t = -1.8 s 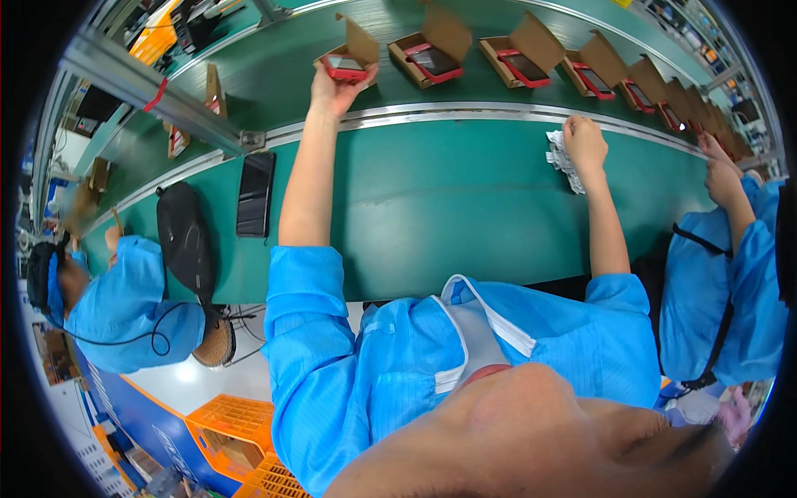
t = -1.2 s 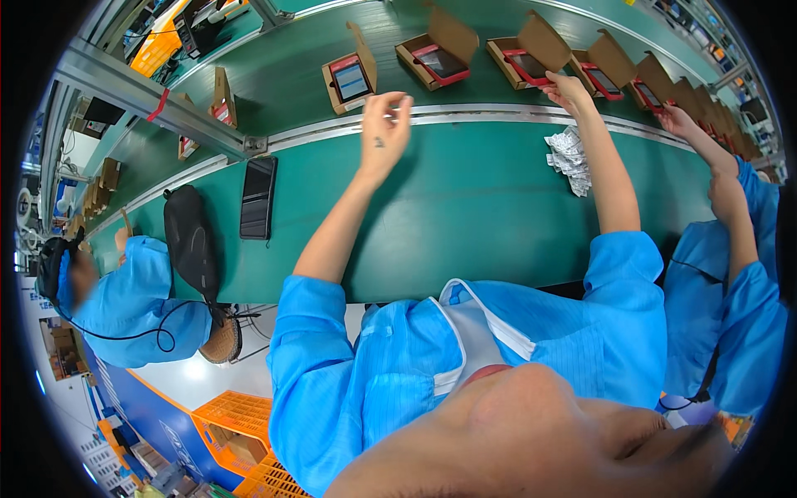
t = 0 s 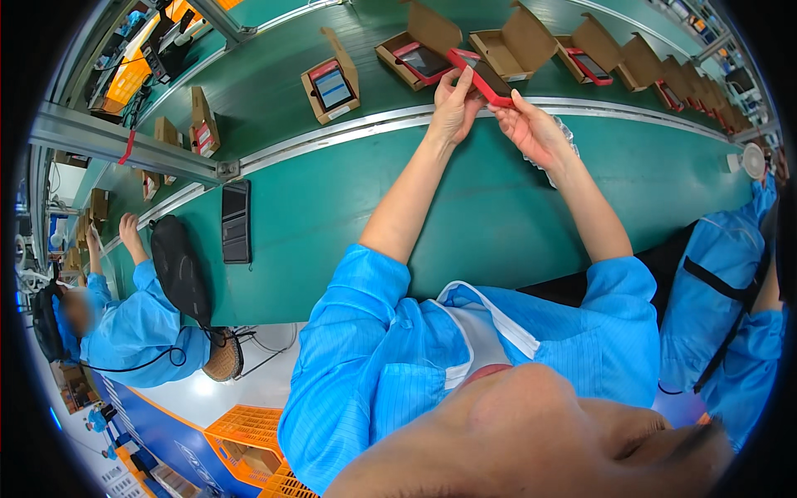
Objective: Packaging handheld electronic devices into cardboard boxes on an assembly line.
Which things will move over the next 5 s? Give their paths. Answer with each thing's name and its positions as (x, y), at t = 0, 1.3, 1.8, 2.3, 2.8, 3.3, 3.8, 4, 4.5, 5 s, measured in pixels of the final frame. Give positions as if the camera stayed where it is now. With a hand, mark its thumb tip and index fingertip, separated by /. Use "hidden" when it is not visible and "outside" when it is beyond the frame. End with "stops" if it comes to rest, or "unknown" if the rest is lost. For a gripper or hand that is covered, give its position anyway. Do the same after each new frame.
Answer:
red handheld device: (421, 62) (421, 62) (426, 69) (420, 82) (422, 84) (435, 80) (431, 71) stops
red handheld device: (481, 77) (497, 54) (500, 66) stops
red handheld device: (202, 137) (202, 137) (202, 137) (202, 137) (202, 137) (202, 137) (202, 137) (202, 137) (266, 118) hidden
brown cardboard box: (203, 127) (203, 127) (203, 127) (203, 127) (203, 127) (203, 127) (203, 127) (203, 127) (276, 113) (227, 142)
left hand: (466, 69)/(474, 65) (420, 76)/(428, 80) (420, 69)/(433, 67) (420, 75)/(434, 71) (424, 78)/(439, 77) (428, 76)/(452, 79) (397, 89)/(396, 89) (275, 97)/(238, 105) (307, 124)/(306, 115) (254, 129)/(259, 114)
right hand: (518, 91)/(496, 97) (480, 65)/(501, 87) (472, 71)/(465, 80) (471, 93)/(454, 98) (469, 98)/(449, 101) (465, 94)/(454, 93) (458, 100)/(449, 107) (443, 125)/(436, 129) (305, 107)/(318, 101) (262, 143)/(251, 130)

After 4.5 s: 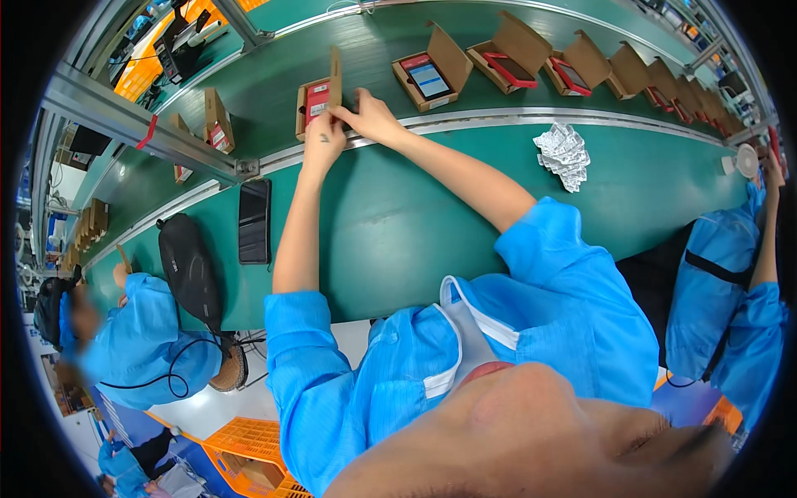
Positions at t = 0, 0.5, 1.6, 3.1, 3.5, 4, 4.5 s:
red handheld device: (508, 68) (508, 68) (508, 68) (508, 68) (508, 68) (508, 68) (548, 63)
red handheld device: (318, 102) hidden (358, 117) (370, 131) (363, 108) (398, 92) (398, 92)
brown cardboard box: (320, 102) (263, 129) (401, 78) stops
left hand: (339, 123)/(337, 114) (282, 124)/(285, 109) (333, 110)/(355, 108) (363, 120)/(392, 114) (347, 103)/(377, 93) (375, 127)/(383, 121) (402, 139)/(400, 129)
right hand: (341, 102)/(352, 99) (295, 138)/(285, 122) (537, 49)/(547, 62) (518, 68)/(543, 69) (531, 69)/(554, 70) (534, 68)/(553, 68) (538, 69)/(564, 59)

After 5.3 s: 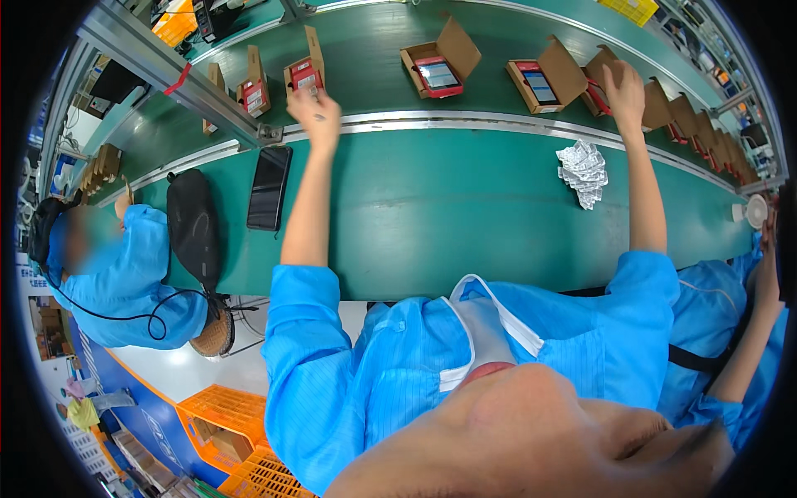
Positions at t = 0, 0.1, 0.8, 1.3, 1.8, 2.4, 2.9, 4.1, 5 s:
red handheld device: (304, 81) (297, 83) (353, 98) (336, 136) (320, 118) (360, 100) (354, 103) (366, 90) (366, 90)
red handheld device: (254, 98) (254, 98) (254, 98) (254, 98) (254, 98) (254, 98) (254, 98) (274, 92) (262, 108)
brown cardboard box: (306, 73) (300, 77) (351, 78) (306, 102) (373, 75) stops
brown cardboard box: (254, 88) (254, 88) (254, 88) (254, 88) (254, 88) (254, 88) (254, 88) (275, 88) (245, 113)
left hand: (321, 92)/(313, 83) (293, 94)/(277, 88) (340, 94)/(334, 90) (315, 105)/(324, 92) (303, 107)/(326, 102) (372, 88)/(369, 94) (327, 96)/(360, 92) (274, 102)/(268, 96) (293, 102)/(295, 92)
right hand: (607, 67)/(620, 60) (568, 57)/(573, 44) (357, 86)/(366, 78) (335, 114)/(326, 92) (398, 88)/(410, 73) (397, 120)/(394, 111) (535, 127)/(535, 123) (374, 134)/(373, 143) (295, 110)/(290, 97)

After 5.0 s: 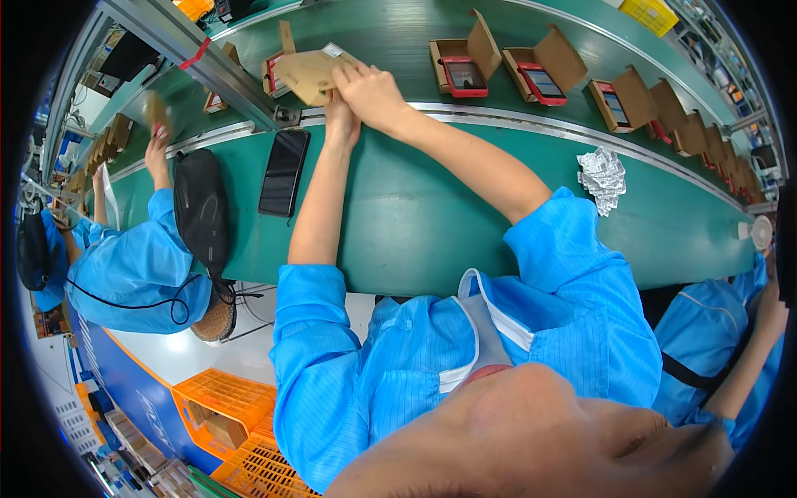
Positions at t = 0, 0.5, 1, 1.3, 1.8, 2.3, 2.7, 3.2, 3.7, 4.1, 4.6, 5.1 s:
red handheld device: (463, 76) (463, 76) (463, 76) (463, 76) (463, 76) (463, 76) (470, 85) (422, 111) stops
red handheld device: (325, 76) (323, 87) (353, 89) (353, 92) (368, 77) (389, 72) stops
brown cardboard box: (319, 75) (360, 58) stops
left hand: (341, 78)/(342, 68) (307, 86)/(337, 79) (372, 77)/(364, 86) (372, 81)/(372, 89) (359, 67)/(390, 67) (395, 106)/(397, 103) (430, 116)/(438, 115) (424, 120)/(436, 110) stops
right hand: (347, 86)/(343, 72) (396, 83)/(398, 72) (393, 102)/(388, 92) (398, 103)/(394, 97) (563, 120)/(568, 114) (521, 111)/(530, 112) (496, 98)/(484, 106) (465, 132)/(452, 141) stops

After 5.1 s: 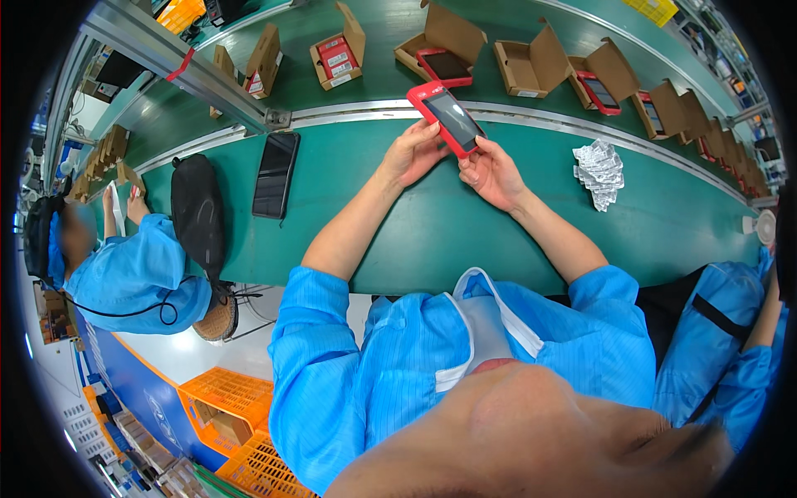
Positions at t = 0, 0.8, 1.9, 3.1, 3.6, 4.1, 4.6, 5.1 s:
red handheld device: (446, 118) (570, 85) stops
red handheld device: (443, 67) (443, 67) (415, 109) (417, 103) (423, 98) (519, 71) stops
red handheld device: (336, 59) (336, 59) (336, 59) (336, 59) (336, 59) (336, 59) (365, 55) (353, 93)
brown cardboard box: (339, 54) (339, 54) (339, 54) (339, 54) (339, 54) (339, 54) (361, 47) (351, 61)
left hand: (434, 123)/(450, 113) (439, 116)/(458, 107) (415, 104)/(426, 90) (409, 109)/(423, 95) (404, 103)/(426, 96) (404, 98)/(426, 98) (362, 94)/(364, 85) (337, 93)/(362, 80)
right hand: (482, 137)/(465, 148) (531, 90)/(511, 101) (471, 110)/(457, 122) unknown

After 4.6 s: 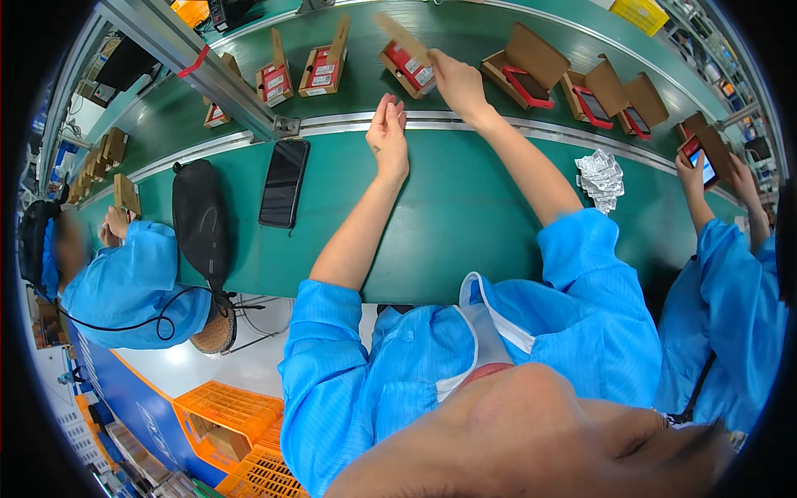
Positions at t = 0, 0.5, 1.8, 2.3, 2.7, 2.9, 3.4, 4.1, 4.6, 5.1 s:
red handheld device: (408, 65) (390, 103) (398, 101) (420, 105) (436, 100) (466, 81) (482, 84) stops
red handheld device: (320, 72) (320, 72) (320, 72) (320, 72) (320, 72) (320, 72) (358, 64) (340, 114) (355, 104) (365, 105)
brown cardboard box: (408, 57) (408, 71) (458, 69) stops
brown cardboard box: (324, 66) (324, 66) (324, 66) (324, 66) (324, 66) (324, 66) (376, 58) (371, 79) (399, 58) (399, 58)
left hand: (392, 104)/(392, 94) (366, 101)/(391, 89) (390, 92)/(404, 99) (400, 98)/(426, 93) (409, 103)/(429, 93) (406, 100)/(422, 96) (375, 96)/(372, 90) (343, 98)/(362, 83) (366, 95)/(368, 89) (384, 96)/(372, 101)
right hand: (436, 69)/(435, 61) (442, 84)/(440, 70) (453, 188)/(449, 184) (546, 138)/(547, 131) (463, 107)/(445, 113) (484, 84)/(471, 91) (390, 57)/(402, 66) (412, 88)/(399, 65) (433, 78)/(429, 72) (409, 122)/(403, 115)

